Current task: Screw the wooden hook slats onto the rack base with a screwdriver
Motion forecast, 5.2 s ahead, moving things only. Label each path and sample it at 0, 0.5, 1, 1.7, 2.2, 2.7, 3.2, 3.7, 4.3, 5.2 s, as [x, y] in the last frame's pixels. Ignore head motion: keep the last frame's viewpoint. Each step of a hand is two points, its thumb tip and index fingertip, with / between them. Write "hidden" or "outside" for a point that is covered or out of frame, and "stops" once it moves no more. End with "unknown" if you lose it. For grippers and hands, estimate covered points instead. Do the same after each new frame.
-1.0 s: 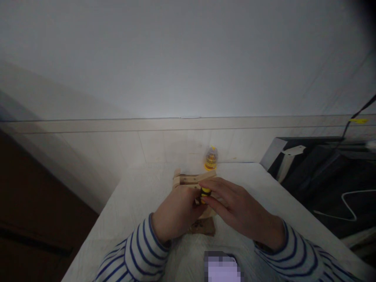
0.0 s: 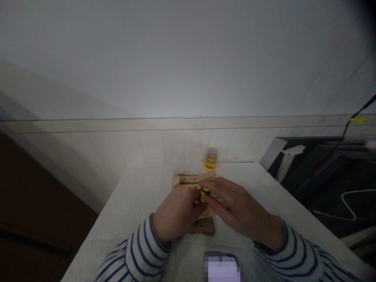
right hand: [207, 197]/[195, 187] [204, 198]/[197, 187] [207, 198]/[196, 182] [205, 197]/[198, 188] [207, 198]/[198, 185] [206, 200]/[200, 192] [205, 200]/[198, 189] stops

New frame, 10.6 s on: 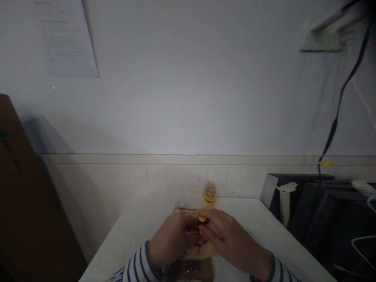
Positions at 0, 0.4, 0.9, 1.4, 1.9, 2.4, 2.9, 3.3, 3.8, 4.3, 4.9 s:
left hand: [203, 236]/[208, 234] [202, 235]/[206, 234] [201, 233]/[203, 235] [202, 232]/[204, 236] [204, 236]/[204, 236] [204, 235]/[202, 237] stops

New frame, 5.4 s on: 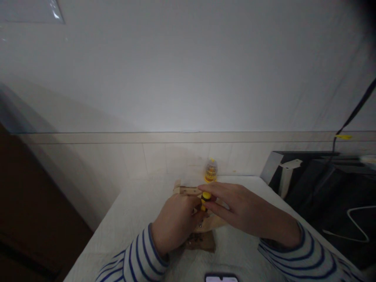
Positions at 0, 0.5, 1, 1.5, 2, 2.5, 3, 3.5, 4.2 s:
left hand: [203, 210]/[202, 214] [202, 211]/[204, 214] [205, 214]/[203, 215] [203, 213]/[204, 215] [182, 206]/[183, 204] [170, 228]/[173, 213] [172, 229]/[176, 217] [174, 221]/[175, 219] [173, 221]/[175, 220]
right hand: [207, 205]/[194, 192] [208, 206]/[196, 196] [208, 207]/[197, 196] [208, 206]/[195, 194] [209, 205]/[200, 200] [210, 201]/[203, 205] [210, 199]/[200, 201] [211, 201]/[200, 204] [210, 200]/[200, 204]

